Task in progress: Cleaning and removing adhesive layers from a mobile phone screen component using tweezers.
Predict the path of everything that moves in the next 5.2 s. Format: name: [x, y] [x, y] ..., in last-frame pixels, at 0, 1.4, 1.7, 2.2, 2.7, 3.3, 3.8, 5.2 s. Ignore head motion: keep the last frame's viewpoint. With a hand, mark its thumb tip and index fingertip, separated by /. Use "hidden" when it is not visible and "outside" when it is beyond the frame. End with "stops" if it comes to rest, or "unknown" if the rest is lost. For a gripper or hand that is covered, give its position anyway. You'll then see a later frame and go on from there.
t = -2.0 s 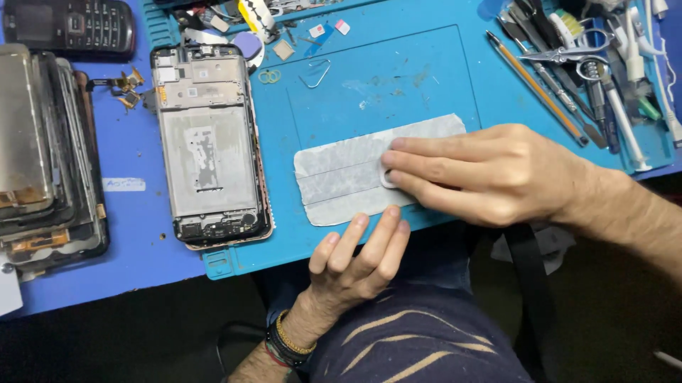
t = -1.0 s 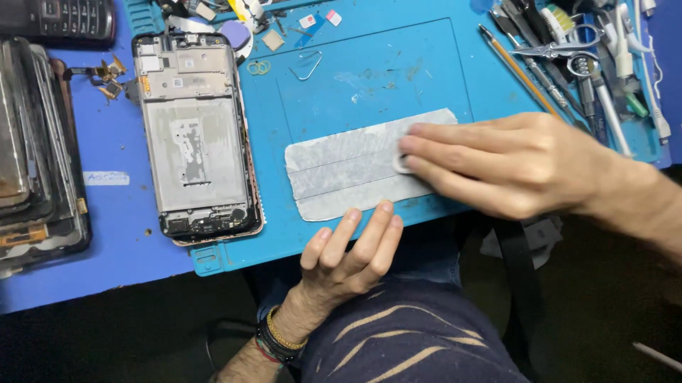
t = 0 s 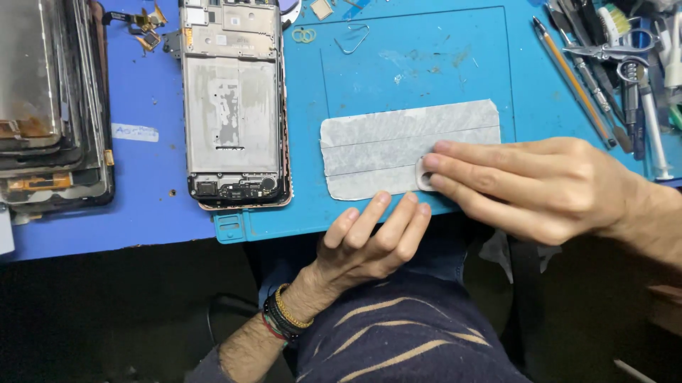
small white plastic plate with holes: [426, 177] [464, 171] [414, 177] [481, 177] [441, 189] [457, 185] [538, 166] [516, 160]
right hand: [488, 189]/[457, 166] [518, 190]/[477, 166] [466, 191]/[434, 173] [511, 194]/[480, 175] [491, 199]/[469, 184] [506, 196]/[483, 178] [585, 190]/[550, 164] [560, 188]/[530, 156]

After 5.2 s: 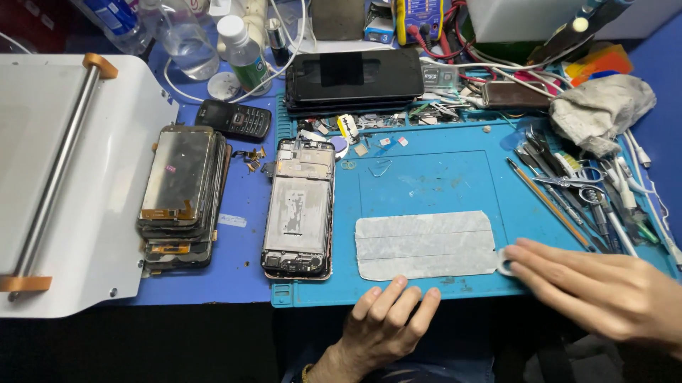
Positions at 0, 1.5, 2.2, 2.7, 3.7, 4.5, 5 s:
small white plastic plate with holes: [506, 262] [409, 280] [432, 283] [414, 285] [396, 283] [382, 288] [441, 270]
left hand: [425, 303]/[434, 293] [429, 315]/[436, 302] [428, 316]/[438, 304] [427, 319]/[435, 312] [428, 323]/[433, 314] [431, 328]/[435, 316] [426, 321]/[433, 314]
right hand: [546, 285]/[514, 259] [447, 285]/[423, 271] [460, 293]/[437, 282] [450, 295]/[429, 282] [406, 297]/[382, 281] [408, 295]/[383, 284] [479, 286]/[441, 268]

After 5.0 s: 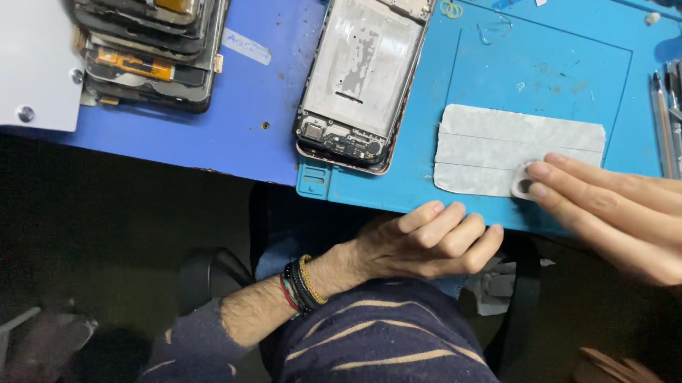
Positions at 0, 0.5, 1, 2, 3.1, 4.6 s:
small white plastic plate with holes: [523, 184] [452, 187] [453, 189] [513, 170] [566, 144] [451, 127]
left hand: [469, 235]/[489, 231] [469, 240]/[484, 234] [470, 242]/[486, 233] [471, 237]/[498, 233] [475, 231]/[499, 224] [475, 232]/[502, 210]
right hand: [567, 215]/[528, 182] [497, 211]/[472, 183] [492, 211]/[469, 186] [531, 196]/[503, 169] [584, 179]/[562, 139] [509, 156]/[481, 127]

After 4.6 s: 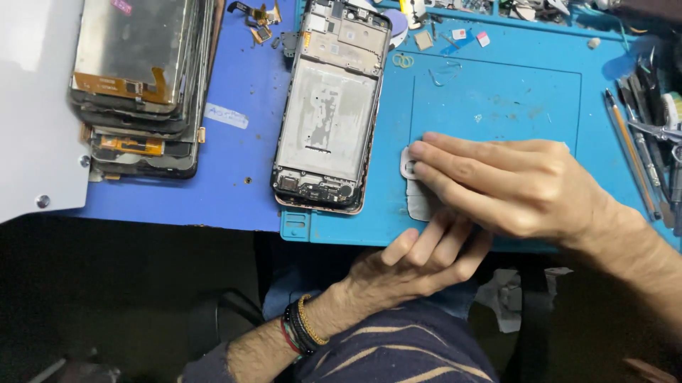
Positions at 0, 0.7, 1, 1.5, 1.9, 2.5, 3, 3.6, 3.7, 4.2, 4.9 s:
phone screen panel covered in white tape: [426, 197] [426, 197] [426, 197] [426, 197] [426, 197] [426, 197] [510, 189] [554, 199] [558, 204] [549, 185] [451, 167]
small white plastic plate with holes: [410, 164] [479, 167] [528, 169] [504, 170] [588, 205] [664, 205] [633, 189] stops
left hand: [457, 255]/[477, 233] [466, 250]/[488, 237] [463, 250]/[492, 238] [461, 249]/[486, 240] [459, 247]/[486, 241] [471, 274]/[491, 259] [541, 233]/[569, 156] [581, 215]/[613, 183] [586, 217]/[620, 190] [600, 219]/[679, 162] [543, 165]/[524, 127]
right hand: [468, 184]/[437, 161] [550, 193]/[523, 159] [574, 188]/[551, 161] [565, 187]/[548, 164] [638, 230]/[624, 205] outside outside outside outside [621, 205]/[627, 188] outside

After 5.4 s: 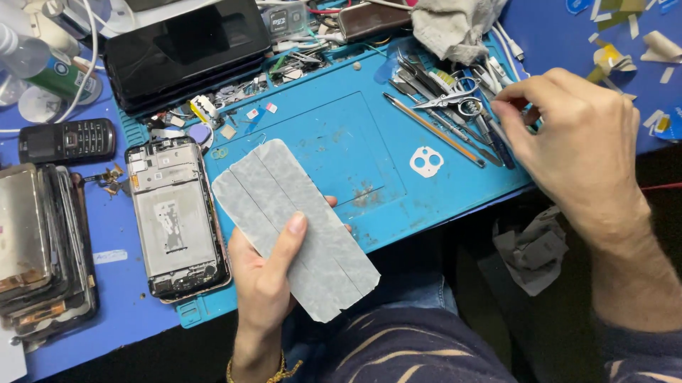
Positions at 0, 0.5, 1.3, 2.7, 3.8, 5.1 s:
phone screen panel covered in white tape: [296, 230] [308, 238] [299, 230] [310, 235] [345, 191] [308, 197]
thin dark metal tweezers: hidden hidden [499, 110] [369, 202] [420, 163] [412, 179]
small silver scissors: [452, 100] [444, 83] [408, 113] stops
left hand: [297, 218]/[309, 194] [307, 227]/[327, 209] [275, 221]/[292, 195] [266, 220]/[274, 189] [249, 223]/[288, 187] [188, 208]/[205, 142]
right hand: [493, 109]/[501, 100] [439, 110]/[451, 98] [491, 124]/[503, 117] [365, 198]/[359, 191] [388, 203]/[391, 207] [370, 200]/[382, 205]

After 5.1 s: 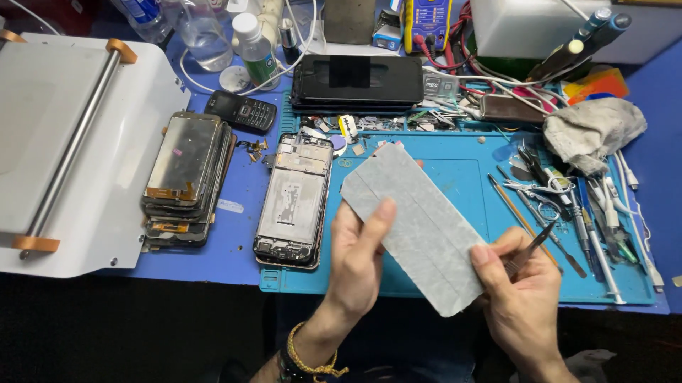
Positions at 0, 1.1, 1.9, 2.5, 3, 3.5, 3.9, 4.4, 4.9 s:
phone screen panel covered in white tape: [418, 228] [428, 287] [432, 287] [432, 291] [435, 299] [435, 301] [434, 300] stops
thin dark metal tweezers: [530, 250] [504, 213] [499, 234] [497, 239] [511, 254] [506, 248] [505, 251] [502, 257] [497, 253]
left hand: [373, 196]/[389, 154] [431, 249]/[444, 228] [436, 255]/[449, 232] [436, 259]/[450, 237] [437, 260]/[453, 248] [438, 258]/[453, 250] [438, 258]/[454, 248] [432, 258]/[448, 250] [431, 256]/[447, 245]
right hand: [479, 253]/[488, 261] [498, 220]/[496, 197] [504, 224]/[504, 223] [501, 228]/[503, 225] [519, 249]/[514, 241] [508, 242]/[511, 236] [508, 245]/[505, 238] [516, 258]/[502, 246] [510, 242]/[500, 237]

